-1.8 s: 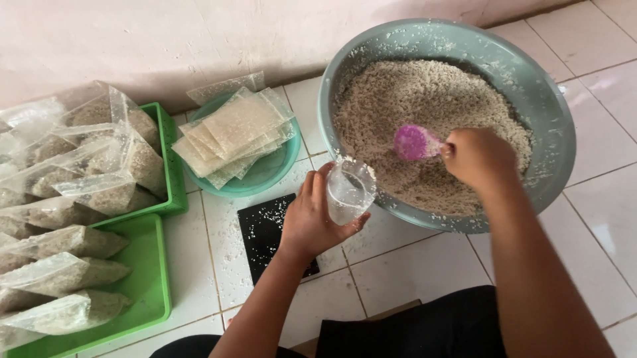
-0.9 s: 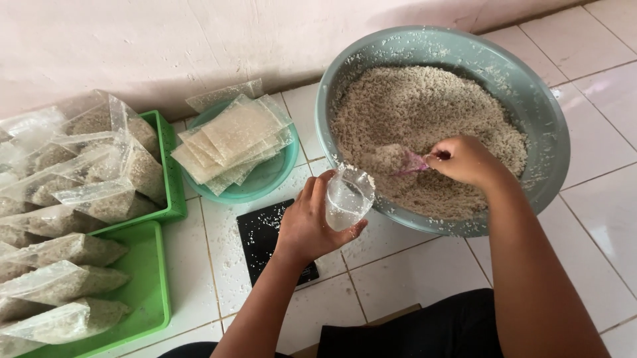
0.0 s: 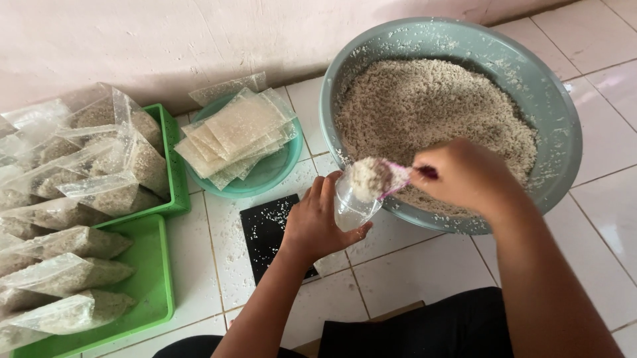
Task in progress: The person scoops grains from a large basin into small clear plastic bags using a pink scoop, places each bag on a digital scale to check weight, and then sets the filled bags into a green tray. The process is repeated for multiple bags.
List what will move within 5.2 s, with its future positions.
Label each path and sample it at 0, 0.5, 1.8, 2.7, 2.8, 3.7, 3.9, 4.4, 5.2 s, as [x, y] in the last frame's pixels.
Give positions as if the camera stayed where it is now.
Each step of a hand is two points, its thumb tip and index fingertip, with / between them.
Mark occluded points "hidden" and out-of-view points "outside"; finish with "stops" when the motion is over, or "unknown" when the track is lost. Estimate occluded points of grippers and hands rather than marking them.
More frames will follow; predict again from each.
pink plastic scoop: [381, 177] [359, 181] [445, 188] [418, 188] [416, 189] [423, 179] [415, 177] [421, 158] [393, 173]
clear plastic bag with cup funnel: [355, 204] [346, 200] [343, 191] [344, 193] [346, 193] [355, 197] [352, 196] [355, 196] [357, 206]
left hand: [371, 226]/[340, 174] [366, 217]/[330, 167] [366, 218]/[331, 169] [362, 215]/[332, 176] [361, 217]/[332, 177] [360, 224]/[339, 180] [359, 221]/[336, 179] [362, 224]/[338, 182] [368, 227]/[341, 185]
right hand: [417, 175]/[424, 187] [406, 185]/[405, 198] [361, 207]/[362, 205] [437, 191]/[443, 189] [440, 193]/[443, 192] [436, 181]/[441, 186] [440, 181]/[441, 187] [445, 160]/[447, 164] [430, 170]/[435, 181]

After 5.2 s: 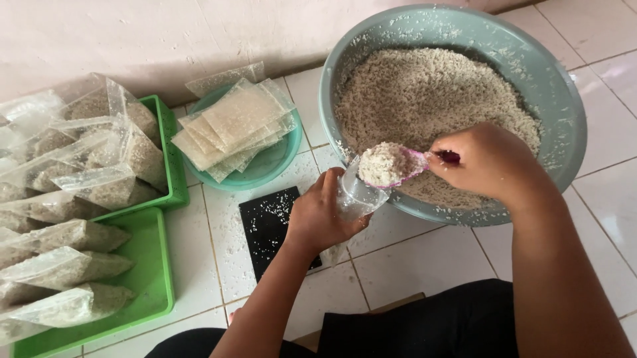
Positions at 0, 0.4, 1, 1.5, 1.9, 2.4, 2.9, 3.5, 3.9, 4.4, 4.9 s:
pink plastic scoop: [395, 164] [372, 180] [430, 139] [461, 170] [495, 172] [446, 177] [436, 150] [402, 169] [385, 190] [368, 177] [414, 141]
clear plastic bag with cup funnel: [358, 198] [363, 198] [356, 191] [355, 193] [355, 192] [356, 193] [359, 194] [363, 205] [371, 208] [359, 196] [355, 191]
left hand: [370, 219]/[342, 176] [371, 219]/[343, 177] [363, 219]/[335, 174] [364, 219]/[338, 174] [365, 215]/[338, 174] [363, 221]/[338, 172] [364, 221]/[342, 175] [369, 229]/[349, 179] [372, 233]/[352, 185] [366, 219]/[336, 176] [365, 214]/[335, 175]
right hand: [434, 161]/[438, 172] [410, 188]/[412, 199] [474, 156]/[474, 158] [484, 170]/[488, 166] [509, 171]/[516, 180] [461, 174]/[461, 177] [465, 150]/[462, 150] [440, 171]/[435, 179] [424, 193]/[439, 209] [419, 187]/[418, 203] [457, 155]/[451, 153]

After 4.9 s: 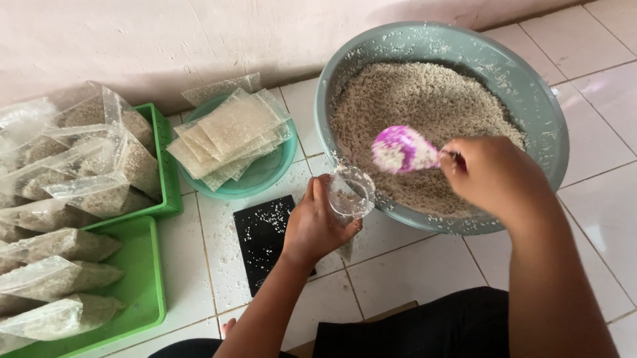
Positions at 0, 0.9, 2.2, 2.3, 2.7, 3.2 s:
pink plastic scoop: [406, 151] [407, 174] [369, 189] [362, 189] [366, 175] [431, 154]
right hand: [447, 165]/[442, 163] [427, 173]/[429, 177] [412, 197]/[419, 208] [406, 197]/[407, 211] [420, 184]/[418, 199] [475, 168]/[465, 171]

